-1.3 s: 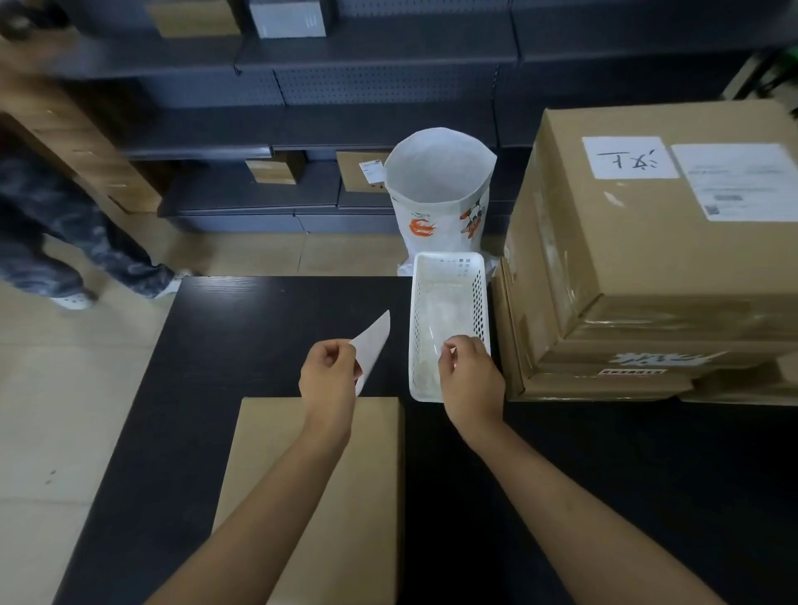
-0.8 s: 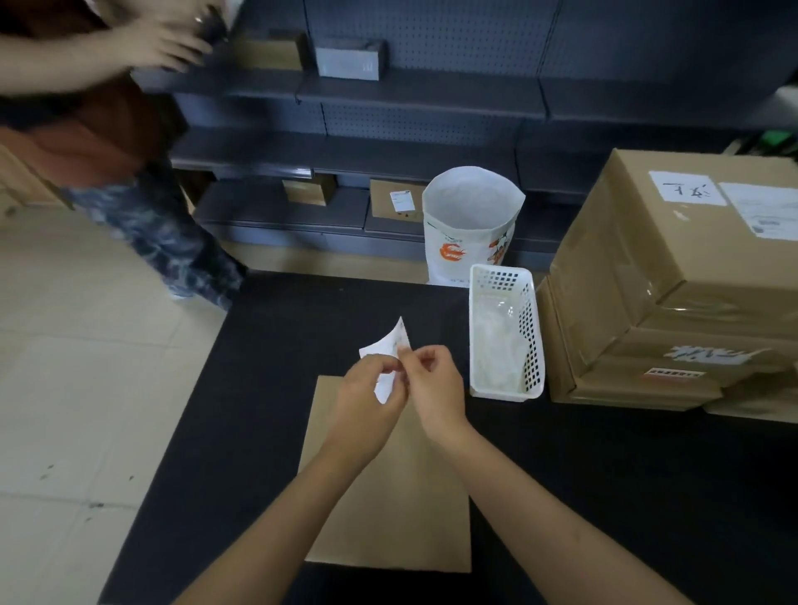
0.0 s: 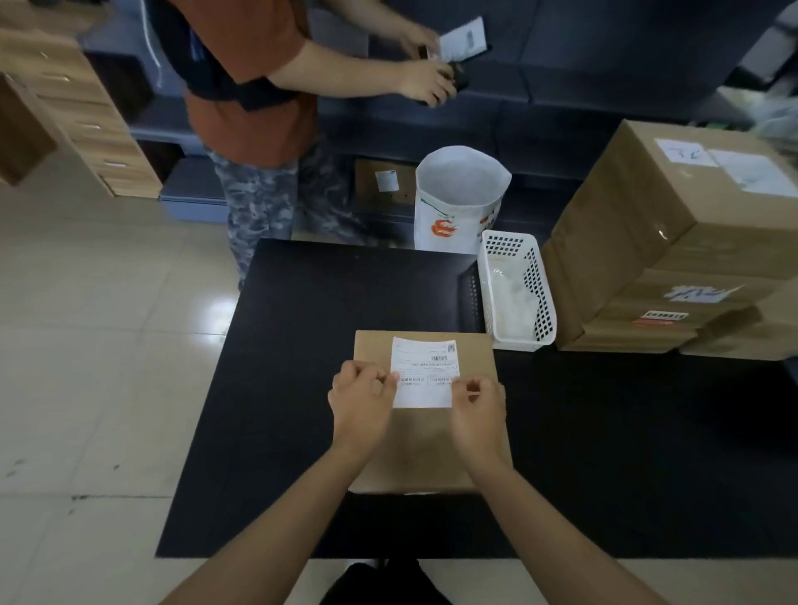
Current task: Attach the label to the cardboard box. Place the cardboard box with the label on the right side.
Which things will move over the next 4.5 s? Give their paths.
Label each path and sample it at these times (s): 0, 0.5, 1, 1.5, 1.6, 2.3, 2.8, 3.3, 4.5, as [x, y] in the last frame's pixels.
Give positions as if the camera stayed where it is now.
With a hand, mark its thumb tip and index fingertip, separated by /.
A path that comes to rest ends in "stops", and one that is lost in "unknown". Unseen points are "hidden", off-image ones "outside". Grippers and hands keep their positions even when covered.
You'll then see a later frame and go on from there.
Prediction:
white printed shipping label: [424, 372] [427, 389] [424, 392] [422, 391] [421, 390] [425, 392] [429, 394] [428, 399] [580, 439]
flat square cardboard box: [424, 413] [424, 413] [424, 413] [424, 413] [424, 413] [424, 413] [424, 413] [424, 413] [560, 453]
left hand: [393, 371]/[389, 384] [400, 390]/[390, 401] [407, 406]/[406, 383] [427, 398]/[416, 363] [417, 392]/[399, 362] [403, 411]/[386, 386] [426, 459]/[414, 418] [399, 438]/[360, 408] [512, 449]/[482, 423]
right hand: [460, 376]/[461, 383] [453, 395]/[457, 403] [441, 407]/[440, 376] [430, 394]/[428, 364] [432, 392]/[437, 362] [444, 410]/[447, 384] [422, 456]/[428, 412] [463, 432]/[492, 401] [647, 522]/[657, 520]

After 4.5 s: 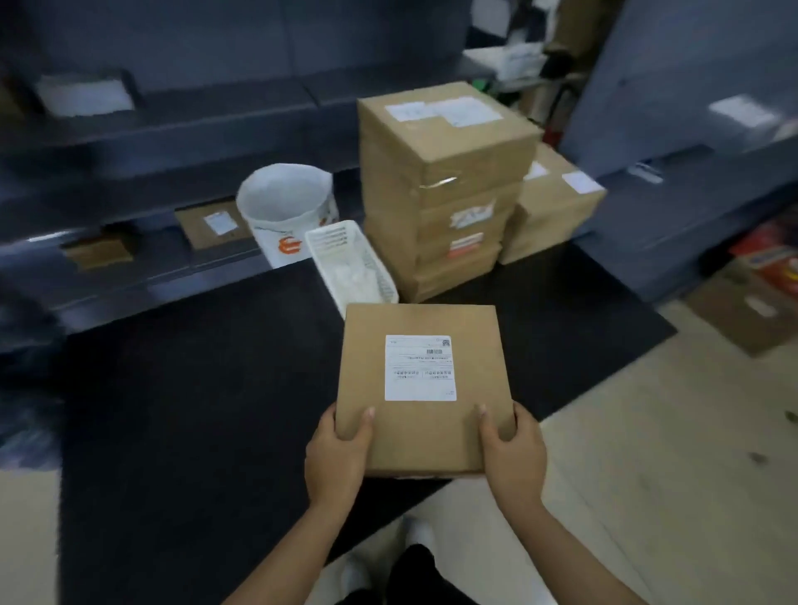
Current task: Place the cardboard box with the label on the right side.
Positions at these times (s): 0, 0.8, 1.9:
white printed shipping label: [420, 368] [701, 324] [559, 128]
flat square cardboard box: [423, 388] [658, 351] [534, 162]
left hand: [368, 406]/[345, 398] [643, 331]/[604, 324] [550, 144]/[523, 160]
right hand: [485, 404]/[499, 398] [769, 387]/[779, 392] [605, 137]/[601, 138]

